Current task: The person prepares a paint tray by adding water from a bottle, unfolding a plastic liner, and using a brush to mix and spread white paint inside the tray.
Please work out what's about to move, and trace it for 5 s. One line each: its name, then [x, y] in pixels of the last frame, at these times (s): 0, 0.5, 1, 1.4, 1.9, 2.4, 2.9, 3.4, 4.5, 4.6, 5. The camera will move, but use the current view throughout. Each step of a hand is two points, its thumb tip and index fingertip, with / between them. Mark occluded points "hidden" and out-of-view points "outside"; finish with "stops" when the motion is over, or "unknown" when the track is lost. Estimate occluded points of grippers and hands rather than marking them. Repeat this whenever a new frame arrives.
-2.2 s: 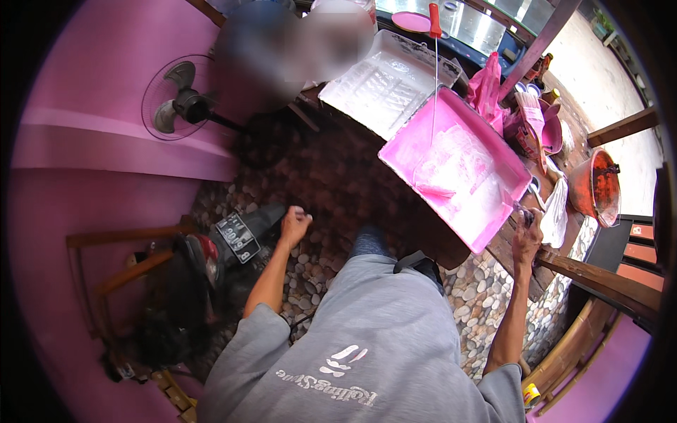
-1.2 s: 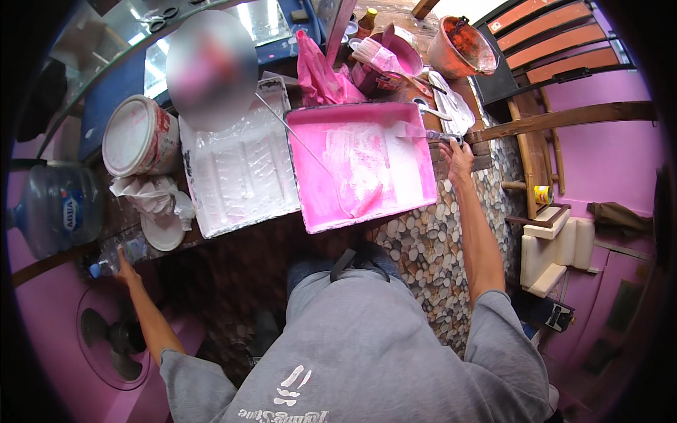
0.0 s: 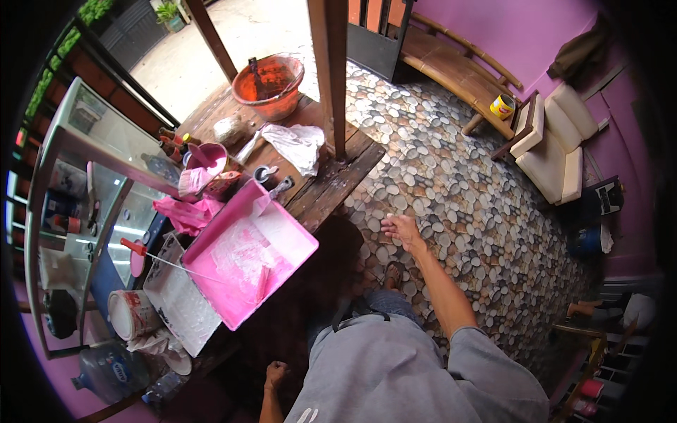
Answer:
left hand: [285, 364]/[284, 365] [345, 286]/[337, 288] [375, 237]/[368, 241] [389, 189]/[382, 196] [375, 131]/[372, 140] [300, 73]/[295, 79] [276, 37]/[275, 40] [263, 29]/[261, 31] outside outside outside
right hand: [389, 215]/[387, 219] [476, 303]/[476, 306] [478, 220]/[478, 223] [471, 174]/[474, 174] [431, 79]/[432, 80] [393, 66]/[396, 69] [352, 40]/[356, 43] [336, 29]/[338, 31] [310, 12]/[308, 12] [306, 8]/[304, 9] outside

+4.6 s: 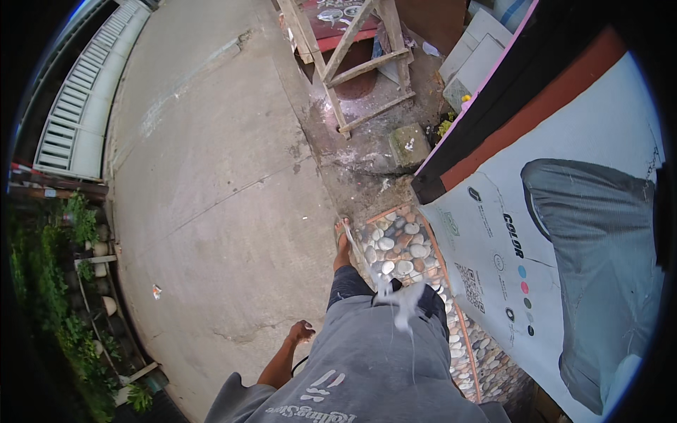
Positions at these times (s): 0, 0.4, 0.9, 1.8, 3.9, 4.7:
left hand: [315, 330]/[309, 324] [275, 249]/[270, 252] [292, 231]/[293, 229] [279, 246]/[275, 241] [525, 328]/[521, 322] [602, 284]/[600, 281]
right hand: [477, 375]/[476, 378] [433, 397]/[431, 399] [416, 332]/[413, 334] [375, 341]/[374, 340] outside [547, 386]/[544, 386]

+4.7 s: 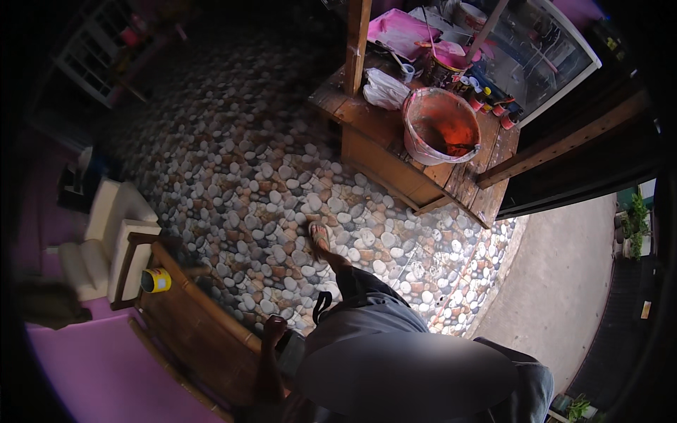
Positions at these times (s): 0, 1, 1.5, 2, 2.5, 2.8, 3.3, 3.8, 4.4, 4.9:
small paintbrush with dark handle: hidden hidden [400, 52] [400, 52] [400, 52] [400, 52] [403, 53] [368, 26] stops
left hand: [283, 321]/[282, 322] [194, 181]/[193, 185] [213, 107]/[210, 111] [238, 69]/[236, 71] [290, 22]/[290, 23] [315, 20]/[318, 20] [349, 23]/[350, 24] [367, 27]/[368, 29] stops
right hand: [440, 323]/[440, 326] [305, 198]/[306, 201] [288, 176]/[288, 179] [312, 103]/[311, 108] [321, 84]/[322, 92] [388, 61]/[387, 77] [398, 57]/[399, 64] [363, 29]/[364, 34] stops

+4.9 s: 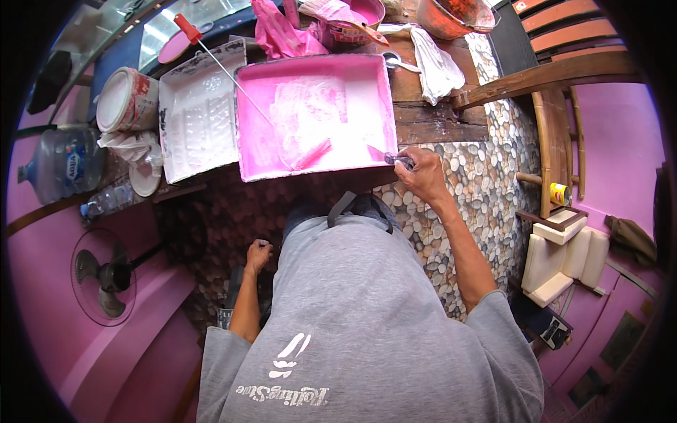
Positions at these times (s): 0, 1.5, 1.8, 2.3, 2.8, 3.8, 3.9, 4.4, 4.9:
small paintbrush with dark handle: [390, 159] [383, 140] [379, 132] [372, 123] [372, 107] [372, 81] [369, 80] [373, 87] [372, 97]
left hand: [271, 246]/[268, 244] [273, 244]/[270, 242] [274, 245]/[271, 244] [276, 247]/[272, 245] [275, 246]/[272, 245] [277, 253]/[274, 250] [278, 254]/[274, 252] [280, 255]/[276, 254] [240, 222]/[242, 220]
right hand: [402, 161]/[403, 154] [394, 142]/[396, 137] [391, 136]/[393, 129] [385, 125]/[387, 118] [383, 114]/[386, 105] [382, 94]/[379, 82] [381, 90]/[378, 78] [383, 97]/[379, 87] [386, 106]/[385, 96]

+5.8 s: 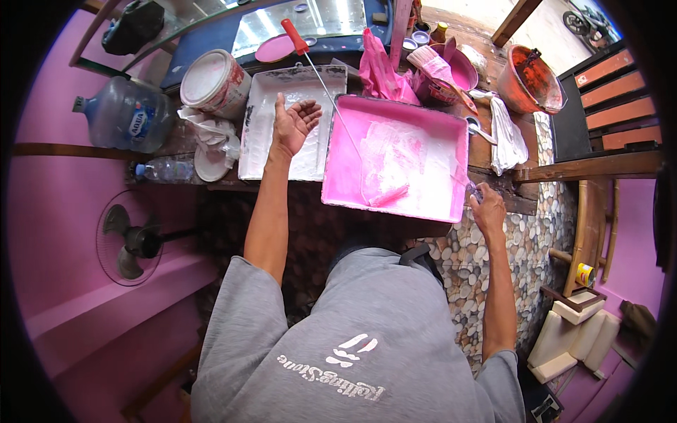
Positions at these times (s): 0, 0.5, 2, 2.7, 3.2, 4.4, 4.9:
small paintbrush with dark handle: [469, 185] [467, 187] [455, 205] [449, 215] [448, 217] [442, 183] [441, 173]
pink paint tray: [396, 159] [396, 158] [385, 161] stops
left hand: [277, 94]/[311, 102] [340, 108]/[334, 125] [335, 111]/[318, 118] [335, 109]/[319, 115] [334, 110]/[315, 115] [335, 111]/[316, 118] [335, 111]/[317, 124]
right hand: [474, 196]/[479, 189] [471, 196]/[474, 187] [464, 216]/[463, 208] [458, 221]/[458, 213] [457, 223]/[457, 215] [457, 188]/[454, 184] [457, 175]/[453, 171]

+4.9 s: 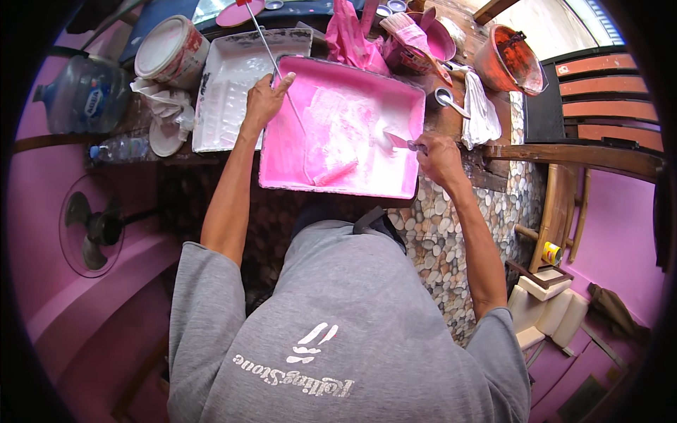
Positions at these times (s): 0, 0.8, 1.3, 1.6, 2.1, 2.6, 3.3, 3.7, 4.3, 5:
small paintbrush with dark handle: [407, 144] [414, 109] [413, 112] [413, 112] [409, 171] [413, 183] [408, 188] [415, 163] [413, 132] [412, 116]
right hand: [424, 147]/[420, 143] [429, 119]/[425, 114] [430, 119]/[424, 113] [430, 121]/[424, 116] [423, 186]/[420, 179] [420, 195]/[420, 186] [418, 196]/[419, 187] [420, 176]/[421, 168] [422, 151]/[421, 143] [426, 127]/[422, 122]

